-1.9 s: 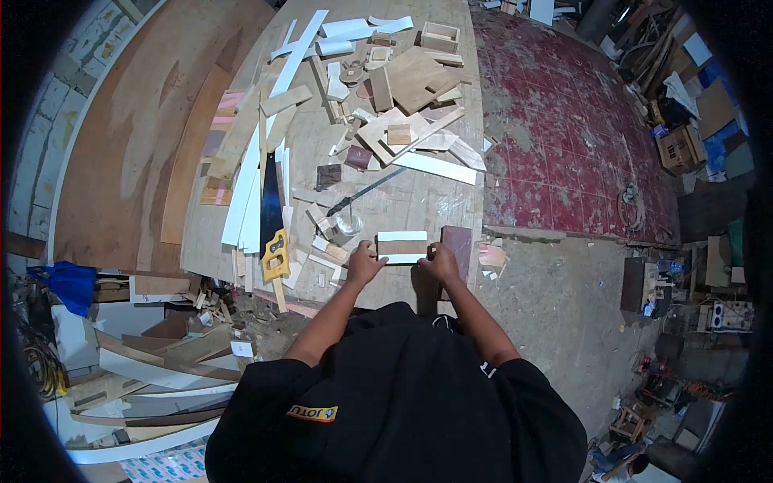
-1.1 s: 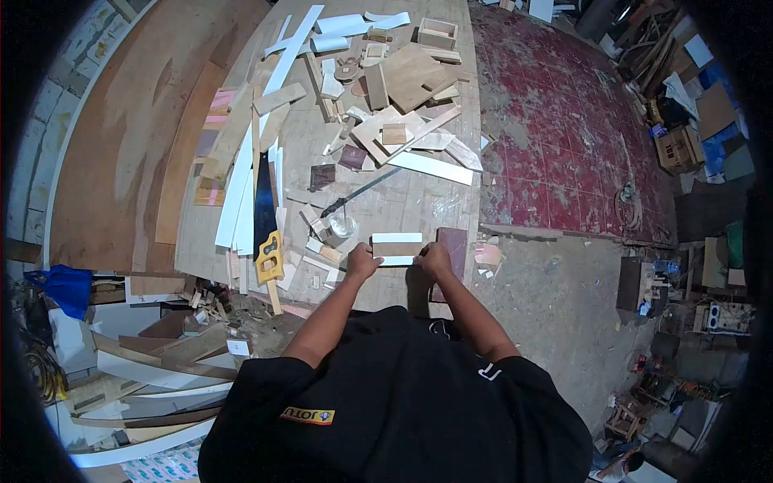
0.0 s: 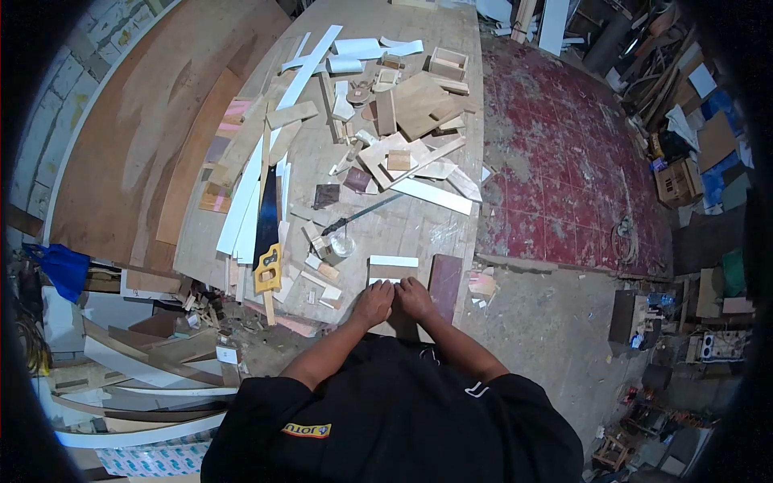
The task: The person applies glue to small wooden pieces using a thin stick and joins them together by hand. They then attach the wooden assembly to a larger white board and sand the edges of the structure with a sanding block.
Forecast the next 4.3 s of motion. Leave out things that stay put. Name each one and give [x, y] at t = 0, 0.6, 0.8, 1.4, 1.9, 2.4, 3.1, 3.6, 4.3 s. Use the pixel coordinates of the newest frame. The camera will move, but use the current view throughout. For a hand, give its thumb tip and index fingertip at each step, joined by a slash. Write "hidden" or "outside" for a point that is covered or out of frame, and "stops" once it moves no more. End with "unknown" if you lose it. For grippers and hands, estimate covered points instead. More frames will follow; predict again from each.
right hand: [401, 295]/[399, 286] [410, 298]/[403, 287] [403, 297]/[394, 284] [419, 299]/[408, 287] [401, 297]/[390, 285] [417, 295]/[406, 283] [418, 293]/[413, 284] [425, 298]/[416, 285] [414, 293]/[409, 285]

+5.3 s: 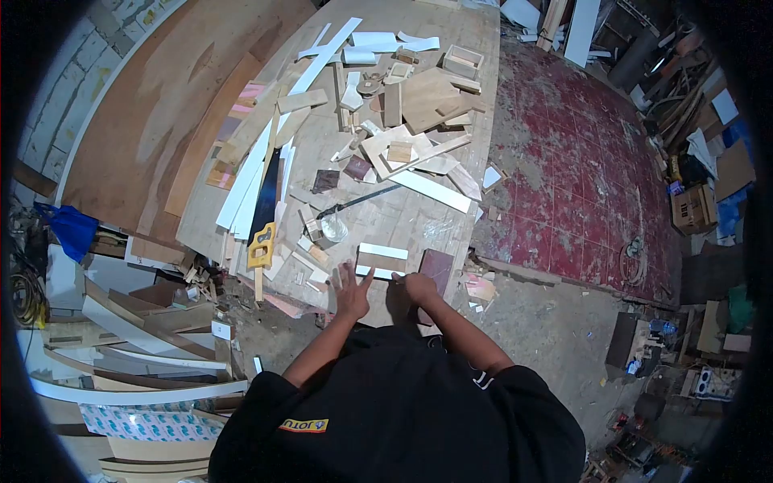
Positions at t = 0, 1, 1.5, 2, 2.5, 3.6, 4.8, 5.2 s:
flat white strip: [431, 191] [440, 201] [439, 258] [433, 261] [463, 255] [450, 274] [463, 286] [474, 292]
left hand: [363, 295]/[373, 269] [358, 294]/[372, 268] [380, 275]/[373, 249] [383, 241]/[381, 236] [432, 299]/[430, 294] [396, 265]/[398, 255] [419, 265]/[417, 262] [426, 270]/[420, 277]
right hand: [396, 280]/[401, 282] [474, 223]/[480, 210] [478, 285]/[485, 263] [478, 283]/[484, 269] [453, 242]/[451, 234] [429, 283]/[430, 255] [444, 296]/[444, 270] [447, 302]/[449, 274]

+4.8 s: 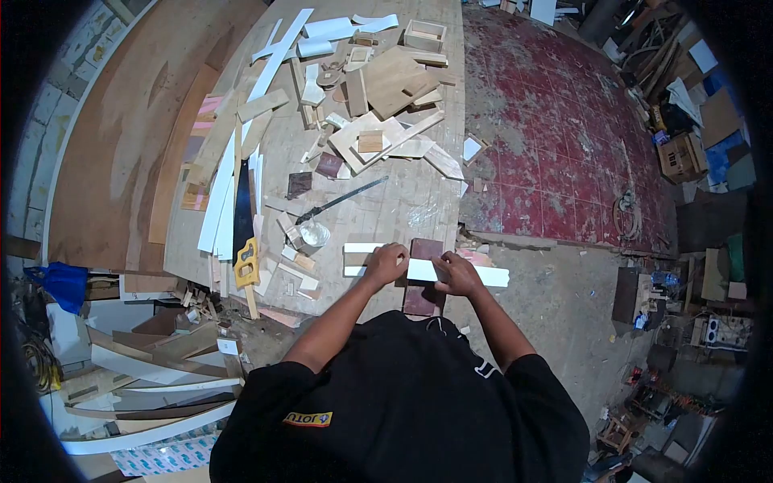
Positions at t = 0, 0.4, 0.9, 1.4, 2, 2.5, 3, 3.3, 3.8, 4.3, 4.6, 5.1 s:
flat white strip: [457, 273] [469, 278] [476, 286] [477, 286] [466, 295] [467, 297] [461, 283] [455, 282] [452, 287] [448, 294] [454, 291] [447, 278]
left hand: [407, 259]/[405, 256] [416, 262]/[411, 270] [423, 265]/[419, 274] [421, 270]/[421, 276] [419, 273]/[417, 281] [416, 267]/[417, 277] [412, 264]/[412, 267] [399, 266]/[394, 271] [392, 275]/[383, 275] [390, 270]/[381, 267] [391, 269]/[381, 268] [387, 265]/[389, 267]
right hand: [438, 286]/[434, 259] [442, 292]/[440, 264] [451, 292]/[449, 269] [452, 290]/[448, 273] [443, 306]/[442, 278] [439, 302]/[442, 276] [442, 294]/[441, 267] [435, 297]/[430, 271] [427, 305]/[423, 277] [412, 302]/[415, 277] [417, 296]/[425, 275] [425, 290]/[423, 263]

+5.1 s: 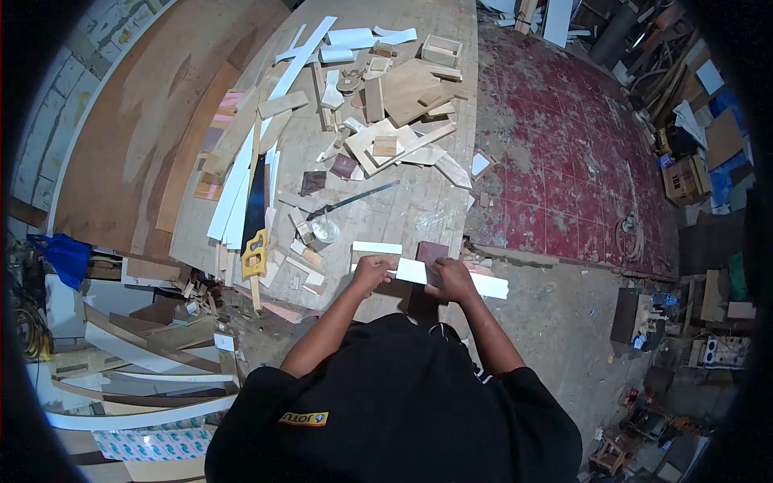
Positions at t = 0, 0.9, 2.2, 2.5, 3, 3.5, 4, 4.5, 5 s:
flat white strip: [452, 279] [448, 274] [449, 277] [459, 273] [428, 201] [407, 199] stops
L-shaped white-faced plywood board: [378, 146] [378, 146] [378, 146] [378, 146] [378, 146] [378, 146] [377, 147] [402, 142] [451, 149]
left hand: [395, 263]/[396, 266] [380, 280]/[377, 258] [374, 265]/[384, 247] [375, 270]/[380, 248] stops
right hand: [430, 289]/[429, 263] [428, 283]/[430, 259] [431, 284]/[431, 261] [440, 282]/[440, 259] [413, 209]/[408, 191] [418, 142]/[418, 147] [419, 134]/[420, 139] [433, 148]/[436, 148] [451, 192]/[453, 187]

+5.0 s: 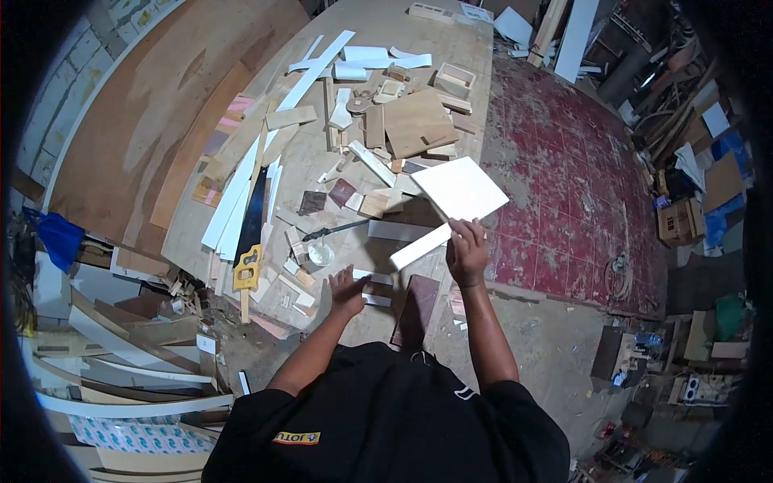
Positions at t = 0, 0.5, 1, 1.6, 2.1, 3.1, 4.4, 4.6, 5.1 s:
L-shaped white-faced plywood board: [457, 197] [455, 224] [457, 239] [428, 234] [464, 254] [460, 254] [399, 358] stops
left hand: [364, 299]/[369, 278] [362, 294]/[368, 278] [381, 289]/[378, 271] [415, 301]/[418, 294] [402, 309]/[400, 293] [389, 298]/[393, 293] [380, 290]/[381, 277] [385, 288]/[386, 277] [386, 284]/[388, 274]
right hand: [451, 237]/[453, 233] [447, 272]/[446, 268] [447, 284]/[449, 285] [436, 278]/[441, 267] [446, 289]/[446, 290] [435, 291]/[435, 294] [424, 338]/[425, 344] [423, 340]/[429, 342] [420, 339]/[430, 337]

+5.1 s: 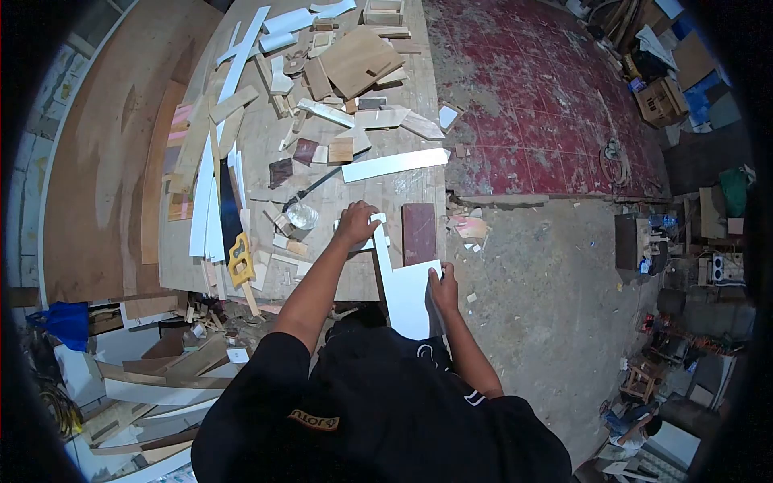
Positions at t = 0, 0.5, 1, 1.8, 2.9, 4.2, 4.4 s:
small wooden assembly with two white strips: [361, 233] [363, 235] [363, 235] [363, 235] [362, 235] [344, 230] [343, 231]
right hand: [432, 268]/[441, 264] [432, 270]/[447, 268] [431, 274]/[447, 272] [430, 277]/[443, 276] [379, 253]/[391, 252] stops

